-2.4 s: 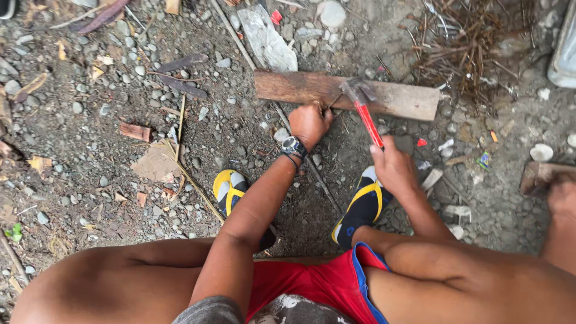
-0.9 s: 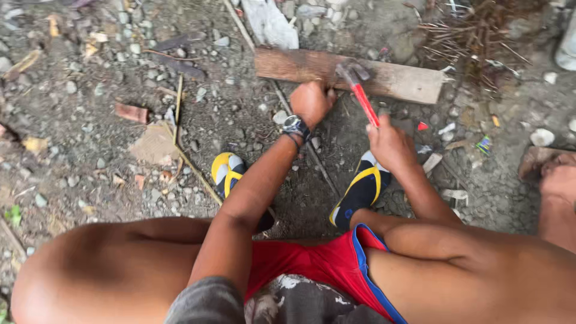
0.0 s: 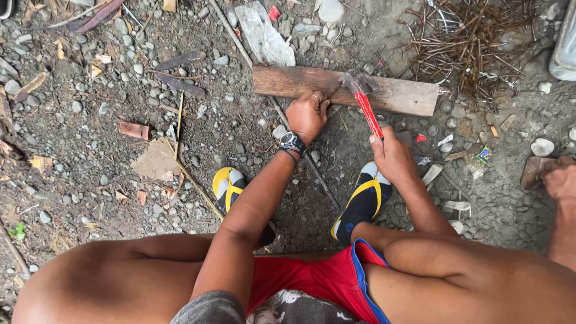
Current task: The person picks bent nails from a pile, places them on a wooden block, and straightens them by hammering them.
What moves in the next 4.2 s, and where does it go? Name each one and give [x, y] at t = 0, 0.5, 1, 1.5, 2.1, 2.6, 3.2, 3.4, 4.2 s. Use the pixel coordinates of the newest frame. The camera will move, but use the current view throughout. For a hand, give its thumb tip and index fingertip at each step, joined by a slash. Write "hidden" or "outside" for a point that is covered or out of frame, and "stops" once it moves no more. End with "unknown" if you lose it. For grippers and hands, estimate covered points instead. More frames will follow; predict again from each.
red-handled claw hammer: [368, 114] [379, 115] [384, 120] [377, 122] [370, 123] [367, 124] [389, 117] [385, 120] [385, 123]
rusty nail: [332, 94] [341, 97] [346, 94] [343, 87] hidden hidden [351, 86] stops
left hand: [328, 102]/[322, 102] [323, 91]/[323, 91] [330, 87]/[327, 86] [331, 87]/[328, 86] [330, 84]/[327, 86] [328, 88]/[328, 88] [331, 86]/[330, 84] stops
right hand: [373, 138]/[381, 136] [383, 142]/[387, 137] [385, 147]/[388, 147] [379, 147]/[385, 145] [371, 147]/[381, 142] [371, 147]/[380, 145] [389, 146]/[394, 143] [380, 145]/[388, 142] [385, 150]/[389, 152]

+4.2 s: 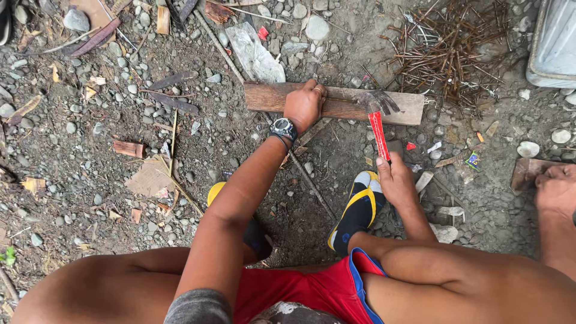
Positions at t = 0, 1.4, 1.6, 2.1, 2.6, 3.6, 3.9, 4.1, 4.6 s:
red-handled claw hammer: [378, 133] [384, 138] [394, 138] [372, 135] [362, 137] [383, 146] [387, 144] [365, 140] [376, 151]
left hand: [322, 97]/[322, 93] [327, 105]/[326, 104] [326, 107]/[325, 107] [326, 111]/[324, 106] [323, 106]/[325, 104] [323, 108]/[324, 105] [322, 108]/[323, 107] [324, 109]/[324, 108] [316, 101]/[315, 98]
right hand: [379, 160]/[383, 161] [385, 165]/[391, 156] [390, 162]/[394, 156] [375, 160]/[380, 158] [365, 160]/[374, 159] [383, 172]/[387, 165] [381, 168]/[387, 163] [367, 164]/[373, 163] [371, 172]/[375, 172]

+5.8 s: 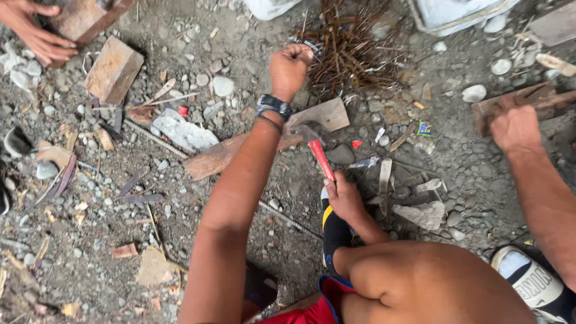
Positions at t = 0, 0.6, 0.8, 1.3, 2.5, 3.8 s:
red-handled claw hammer: [321, 159] [322, 156] [324, 157] [329, 160] [294, 152] [303, 140]
left hand: [309, 53]/[308, 55] [254, 113]/[258, 117] [252, 137]/[249, 140] [255, 162]/[252, 159] [254, 144]/[254, 144] [255, 140]/[254, 142]
right hand: [325, 180]/[332, 177] [326, 178]/[331, 177] [327, 177]/[332, 178] [333, 184]/[339, 183] [309, 175]/[310, 160] [309, 167]/[314, 156]

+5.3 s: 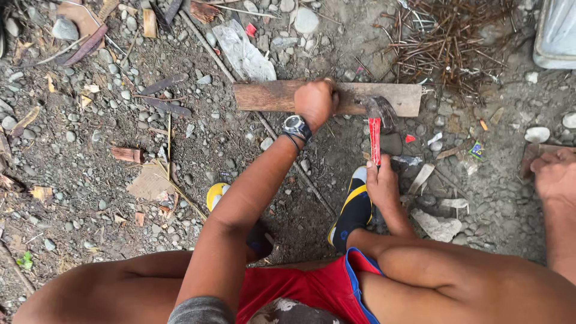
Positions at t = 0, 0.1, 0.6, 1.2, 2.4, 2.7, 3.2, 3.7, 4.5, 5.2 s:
red-handled claw hammer: [374, 140] [374, 142] [377, 138] [376, 141] [358, 129] [358, 129] [351, 129] [356, 120] [363, 123] [364, 130]
left hand: [332, 90]/[330, 89] [333, 93]/[332, 88] [318, 100]/[317, 97] [315, 99]/[315, 97] stops
right hand: [370, 162]/[375, 160] [369, 163]/[375, 162] [371, 160]/[377, 159] [371, 162]/[378, 162] [361, 152]/[368, 148] [361, 151]/[368, 146] [356, 151]/[363, 139] [360, 149]/[366, 138] [366, 150]/[372, 138] [366, 155]/[371, 147]

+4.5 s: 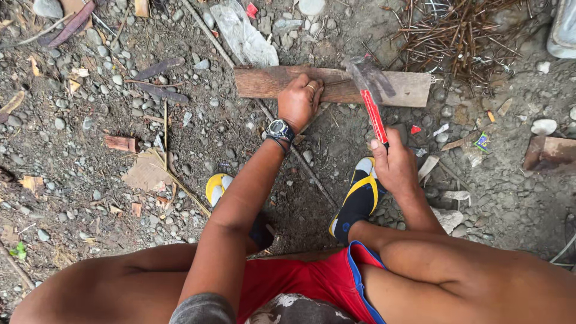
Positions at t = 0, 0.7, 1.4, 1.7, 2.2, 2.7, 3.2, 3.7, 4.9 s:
red-handled claw hammer: [373, 114] [373, 121] [364, 122] [382, 137] [384, 139] [385, 138] [397, 138] [397, 138] [393, 147]
rusty nail: [337, 82] [335, 85] [332, 82] [374, 56] outside hidden hidden hidden hidden
left hand: [321, 86]/[320, 84] [319, 88]/[318, 85] [320, 86]/[318, 84] [317, 85]/[316, 83] [446, 14]/[441, 7] [449, 37]/[440, 36] [442, 42]/[433, 41] [345, 77]/[343, 79] [317, 108]/[311, 103]
right hand: [375, 142]/[382, 130] [374, 147]/[379, 138] [365, 147]/[370, 139] [376, 159]/[369, 159] [376, 160]/[366, 161] [377, 160]/[367, 160] [411, 150]/[415, 145] outside [380, 168]/[385, 161]

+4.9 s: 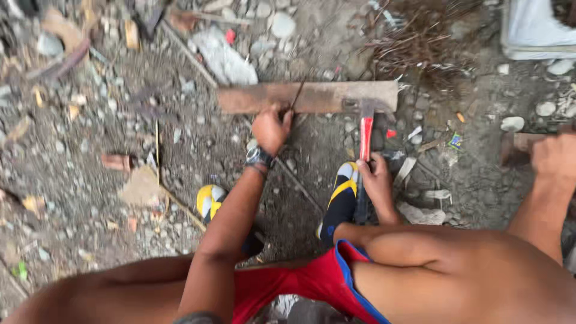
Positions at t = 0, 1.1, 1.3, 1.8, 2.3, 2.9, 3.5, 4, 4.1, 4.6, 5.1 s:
red-handled claw hammer: [365, 140] [319, 106] [323, 102] [334, 113] [331, 103] [320, 118] [319, 119] [320, 118] [320, 114] [318, 111] [325, 119]
left hand: [291, 111]/[285, 108] [288, 106]/[283, 108] [288, 105]/[283, 106] [289, 104]/[285, 103] [296, 112]/[297, 117] stops
right hand: [360, 163]/[364, 156] [331, 123]/[338, 120] [335, 124]/[339, 124] [344, 134]/[342, 138] [343, 128]/[343, 131] [331, 135]/[339, 134] [331, 133]/[336, 129] stops

